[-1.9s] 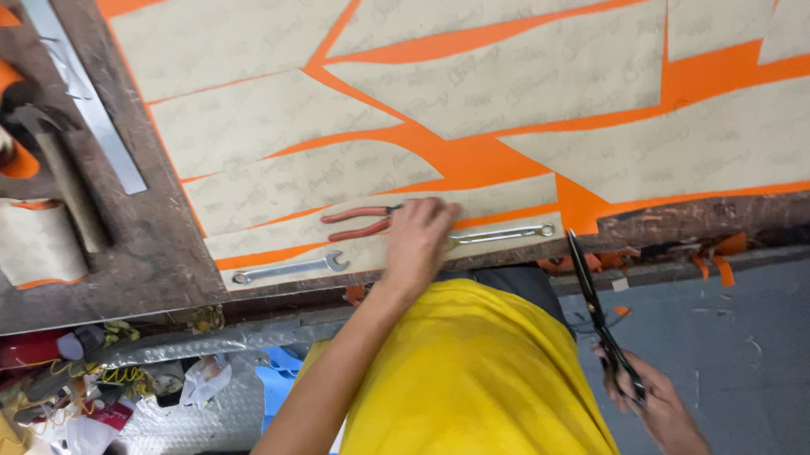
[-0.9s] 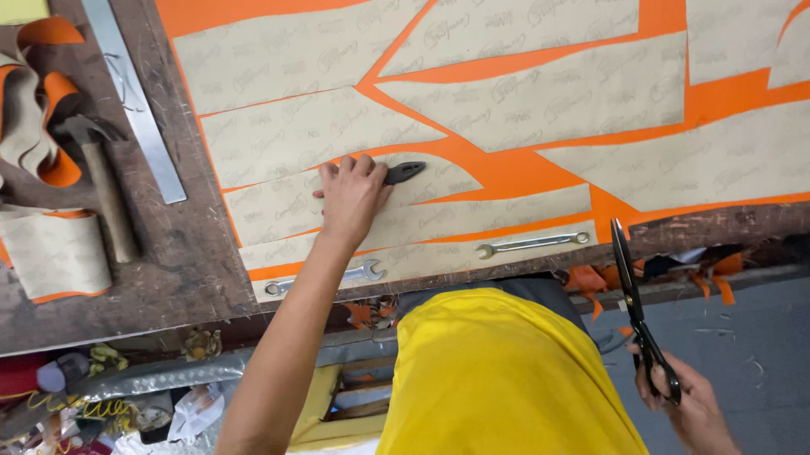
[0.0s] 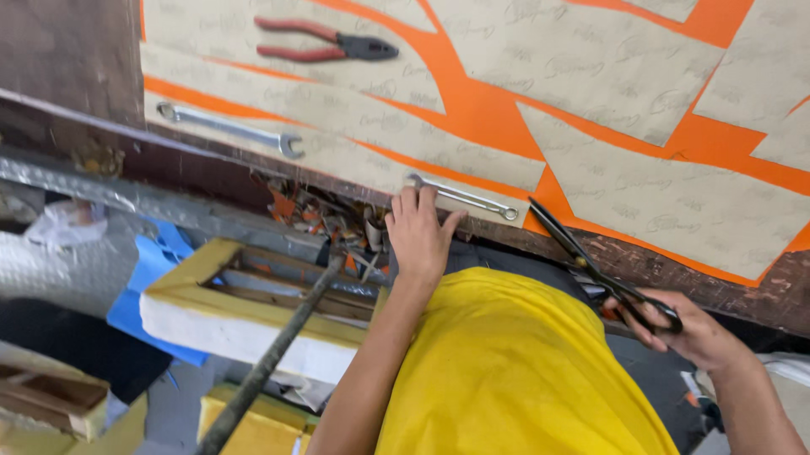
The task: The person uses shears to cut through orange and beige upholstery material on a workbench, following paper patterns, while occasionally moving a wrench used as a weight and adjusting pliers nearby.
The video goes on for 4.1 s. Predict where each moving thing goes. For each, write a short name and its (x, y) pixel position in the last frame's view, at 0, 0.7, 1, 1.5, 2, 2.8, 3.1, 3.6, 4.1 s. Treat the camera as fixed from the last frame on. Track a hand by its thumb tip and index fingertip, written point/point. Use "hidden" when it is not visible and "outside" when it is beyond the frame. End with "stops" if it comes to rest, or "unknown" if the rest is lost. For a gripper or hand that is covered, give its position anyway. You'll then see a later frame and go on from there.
black tailor's shears: (595, 273) (616, 219) (619, 211) (598, 204) (571, 195) (555, 188) (549, 185) (526, 176) (509, 175)
left hand: (462, 215)/(434, 193) (474, 205)/(436, 184) (474, 203)/(436, 185) (471, 203)/(432, 183) (472, 203)/(434, 181) (476, 200)/(408, 173) stops
right hand: (645, 301)/(613, 305) (671, 247)/(647, 227) (666, 237)/(651, 222) (648, 230)/(632, 213) (617, 224)/(605, 213) (604, 214)/(588, 207) (594, 209)/(580, 201) (571, 200)/(558, 193) (552, 199)/(541, 196)

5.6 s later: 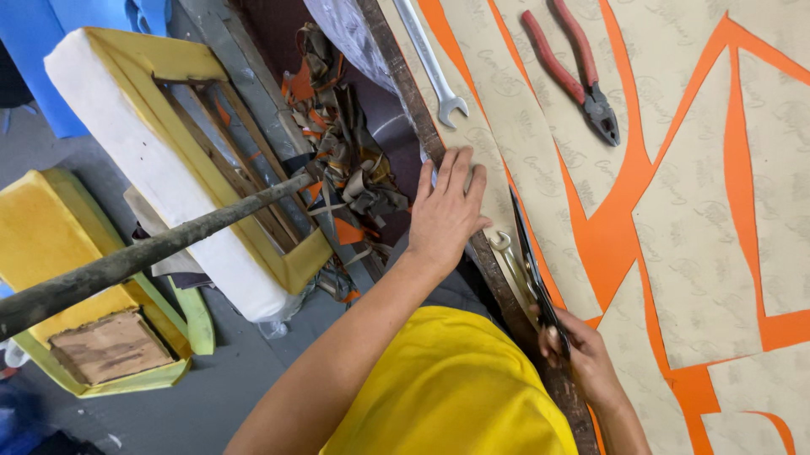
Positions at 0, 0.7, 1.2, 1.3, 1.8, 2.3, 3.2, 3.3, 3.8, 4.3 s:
black tailor's shears: (537, 278) (531, 249) (535, 240) (532, 233) (532, 221) (531, 203) (527, 190) (526, 186) (515, 170) (499, 160)
left hand: (487, 224)/(478, 166) (487, 225)/(477, 163) (489, 230)/(479, 167) (490, 229)/(480, 169) (492, 230)/(482, 170) (489, 226)/(481, 167) (433, 127)/(401, 50) (431, 127)/(399, 49) (429, 129)/(397, 60) (426, 131)/(395, 57)
right hand: (548, 326)/(532, 309) (544, 301)/(530, 287) (551, 290)/(535, 277) (551, 285)/(534, 273) (550, 272)/(535, 261) (549, 251)/(535, 239) (549, 236)/(533, 229) (549, 230)/(533, 222) (540, 212)/(525, 204) (517, 199)/(507, 194)

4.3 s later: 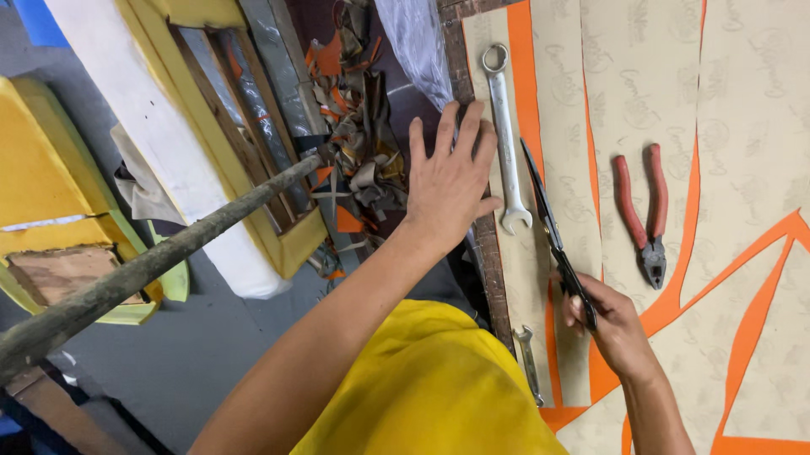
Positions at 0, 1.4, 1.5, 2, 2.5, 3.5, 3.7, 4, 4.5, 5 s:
black tailor's shears: (556, 243) (531, 174) (531, 170) (527, 144) (522, 116) (518, 94) (520, 96) (586, 143) (663, 331) (692, 346)
large silver wrench: (505, 139) (505, 139) (505, 139) (505, 139) (505, 139) (505, 139) (505, 139) (505, 139) (501, 130) (551, 108)
left hand: (495, 207)/(485, 126) (489, 139)/(472, 12) (490, 135)/(475, 10) (490, 136)/(475, 11) (490, 134)/(476, 10) (491, 132)/(475, 8) (487, 134)/(471, 11) (489, 123)/(470, 10) (494, 64)/(496, 28) (557, 13)/outside
right hand: (569, 295)/(554, 277) (540, 235)/(525, 223) (539, 230)/(523, 218) (535, 211)/(519, 203) (533, 184)/(517, 179) (528, 168)/(515, 161) (528, 166)/(513, 162) (580, 213)/(560, 200) (601, 360)/(619, 351) (601, 295)/(632, 286)

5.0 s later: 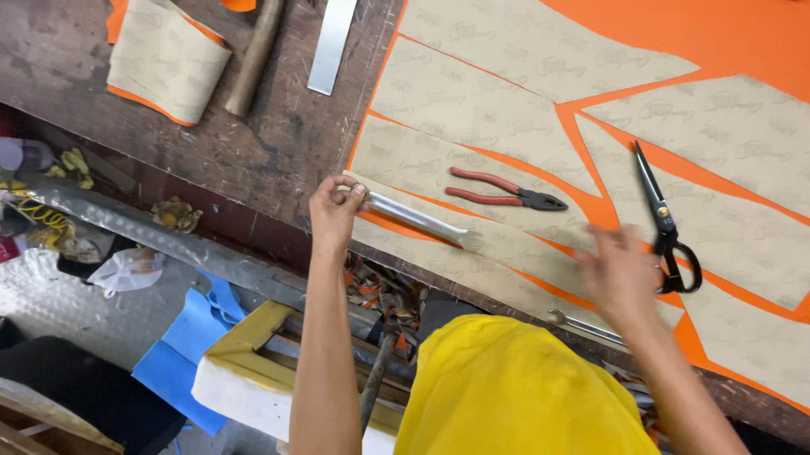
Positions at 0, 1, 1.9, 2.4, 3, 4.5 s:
left hand: (363, 187)/(357, 183) (345, 193)/(339, 185) (346, 190)/(336, 181) (344, 190)/(335, 181) (345, 190)/(335, 180) (700, 357)/(711, 321)
right hand: (579, 258)/(591, 230) (579, 269)/(583, 253) (645, 321)/(652, 321) (644, 321)/(652, 317) (648, 323)/(654, 325) outside

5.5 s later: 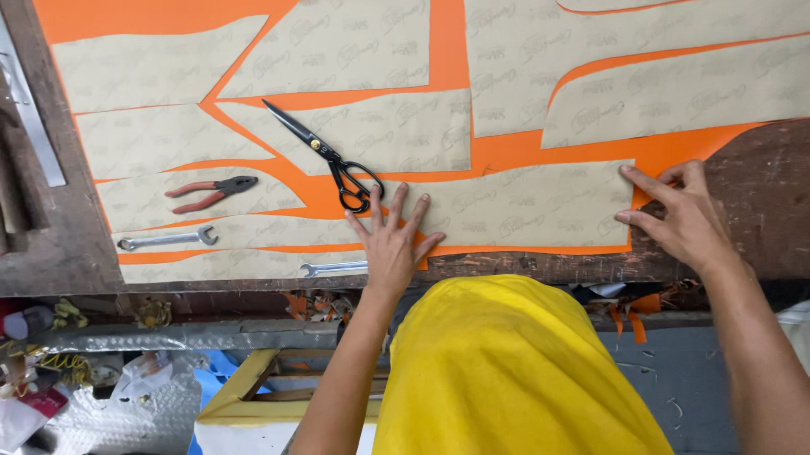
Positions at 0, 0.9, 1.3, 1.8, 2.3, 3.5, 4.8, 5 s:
black tailor's shears: (325, 152) (317, 143) (453, 163) (599, 206) (658, 269) (566, 256) (704, 218) (709, 218)
red-handled pliers: (211, 193) (211, 193) (211, 193) (203, 184) (386, 197) (504, 191) stops
thin orange vinyl strip: hidden hidden hidden hidden hidden (473, 242) (571, 229) (573, 229)
left hand: (444, 236)/(425, 199) (321, 135)/(314, 133) (443, 210)/(431, 171) (225, 193)/(218, 174) (388, 211)/(397, 188) (525, 242)/(527, 234) (614, 233)/(620, 234) (616, 233)/(621, 234)
right hand: (619, 221)/(625, 172) (595, 191)/(602, 166) (464, 148)/(444, 156) (607, 190)/(578, 199) (630, 251)/(632, 242) (635, 237)/(609, 254) (796, 235)/(753, 217) (798, 228)/(762, 216)

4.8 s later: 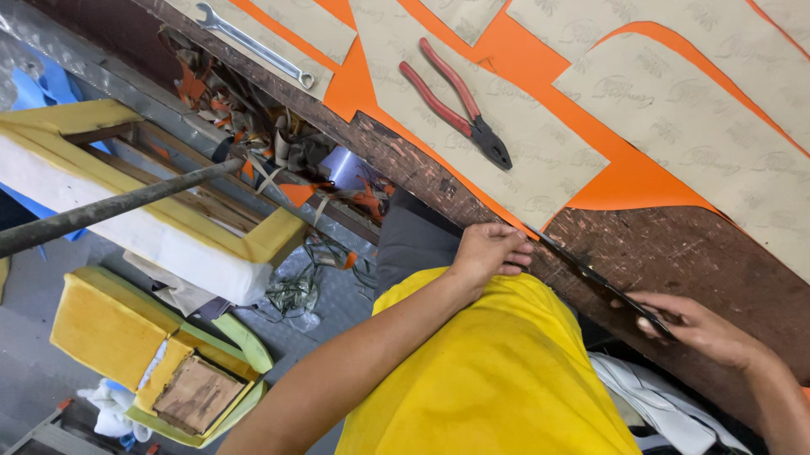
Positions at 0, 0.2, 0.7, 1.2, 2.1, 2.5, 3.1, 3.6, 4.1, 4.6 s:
black tailor's shears: (592, 274) (595, 276) (595, 272) (564, 250) (533, 224) (520, 213) (498, 196) (481, 181) (467, 169) (472, 183)
thin orange vinyl strip: (491, 205) (493, 206) (498, 204) (497, 204) (496, 209) (494, 209) (486, 212) (478, 210) (476, 207) (392, 165)
left hand: (521, 234)/(525, 238) (523, 234)/(526, 239) (521, 227)/(525, 231) (519, 231)/(523, 236) (518, 238)/(519, 243) (515, 242)/(516, 247) (509, 251)/(508, 256) (502, 257)/(501, 261) (501, 260)/(500, 267) (344, 197)/(343, 194)
right hand: (638, 328)/(624, 297) (644, 325)/(630, 300) (624, 312)/(609, 301) (601, 294)/(587, 283) (569, 269)/(554, 257) (552, 255)/(537, 243) (528, 239)/(514, 227) (514, 224)/(503, 214) (501, 212)/(490, 204) (500, 230)/(488, 225)

